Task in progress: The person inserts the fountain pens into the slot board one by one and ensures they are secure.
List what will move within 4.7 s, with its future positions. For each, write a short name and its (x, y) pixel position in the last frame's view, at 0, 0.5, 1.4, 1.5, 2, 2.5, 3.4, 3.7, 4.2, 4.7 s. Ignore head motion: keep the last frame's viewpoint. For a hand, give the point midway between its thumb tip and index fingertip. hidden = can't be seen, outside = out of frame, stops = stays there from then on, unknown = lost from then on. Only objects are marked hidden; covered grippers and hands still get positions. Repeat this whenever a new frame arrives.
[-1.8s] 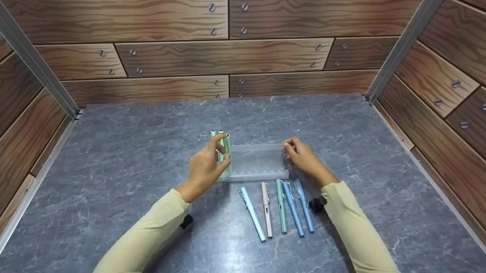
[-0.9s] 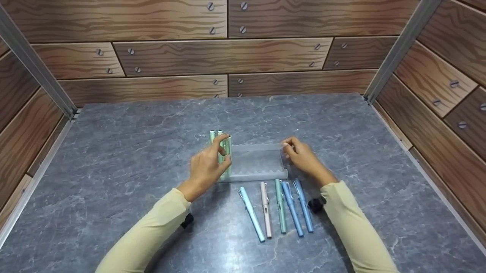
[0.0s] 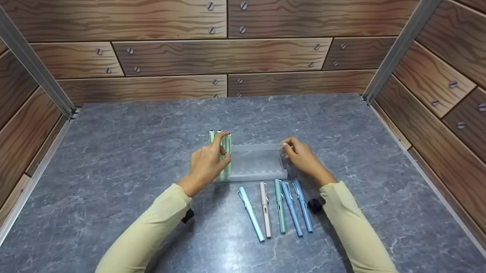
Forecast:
left hand: (237, 147) (237, 146) (237, 146) (238, 147) (241, 153) (246, 162) (249, 180) (252, 187) (251, 196) (250, 200)

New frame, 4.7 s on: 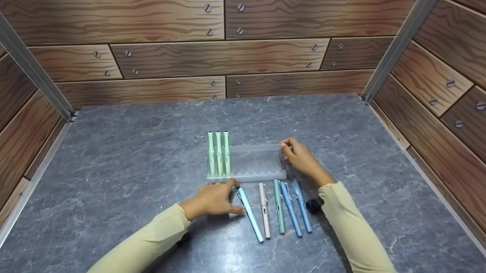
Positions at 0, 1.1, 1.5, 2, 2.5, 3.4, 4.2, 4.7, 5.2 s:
light blue fountain pen: (251, 215) (251, 215) (245, 213) (241, 209) (239, 206) (239, 200) (234, 183) (233, 167) (232, 157)
left hand: (249, 201) (249, 201) (247, 200) (247, 194) (247, 191) (244, 184) (239, 167) (237, 155) (237, 147)

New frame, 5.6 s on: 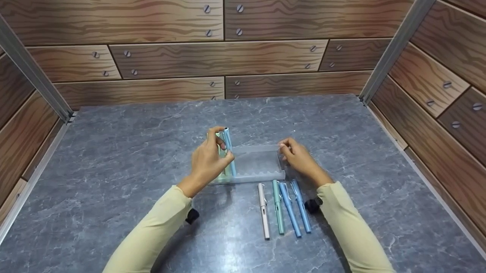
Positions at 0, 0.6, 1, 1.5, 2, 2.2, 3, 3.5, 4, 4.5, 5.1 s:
left hand: (234, 144) (235, 142) (235, 144) (239, 147) (240, 148) (240, 149) (241, 148) (241, 146) (248, 152) (256, 159) (268, 175)

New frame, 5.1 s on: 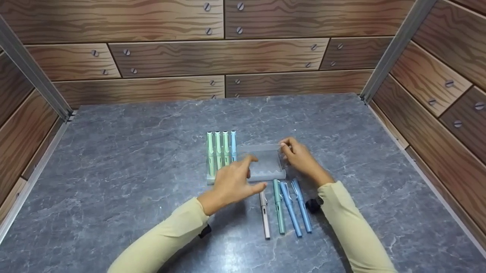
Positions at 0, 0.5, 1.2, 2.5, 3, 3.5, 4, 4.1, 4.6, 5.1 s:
pale pink fountain pen: (264, 210) (264, 210) (264, 210) (264, 211) (262, 213) (256, 213) (256, 211) (257, 210) (256, 198) (253, 184)
left hand: (269, 174) (276, 186) (275, 195) (272, 198) (270, 199) (267, 198) (267, 196) (268, 195) (266, 181) (262, 169)

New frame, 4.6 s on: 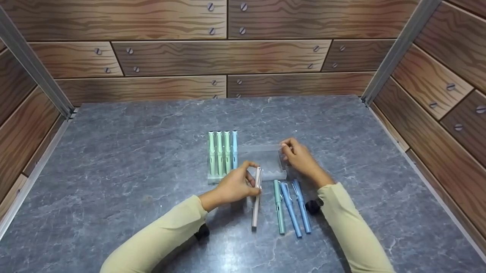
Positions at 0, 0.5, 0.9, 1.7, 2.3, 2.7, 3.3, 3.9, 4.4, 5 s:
pale pink fountain pen: (257, 198) (254, 184) (251, 174) (246, 163) (244, 158) stops
left hand: (267, 182) (263, 169) (260, 159) (255, 150) stops

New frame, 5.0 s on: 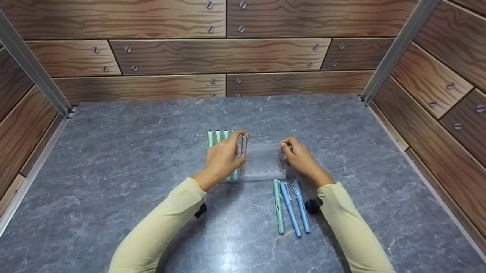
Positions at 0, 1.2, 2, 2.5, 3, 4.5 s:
left hand: (252, 147) (257, 150) (276, 170) (283, 183) (287, 191) (286, 196)

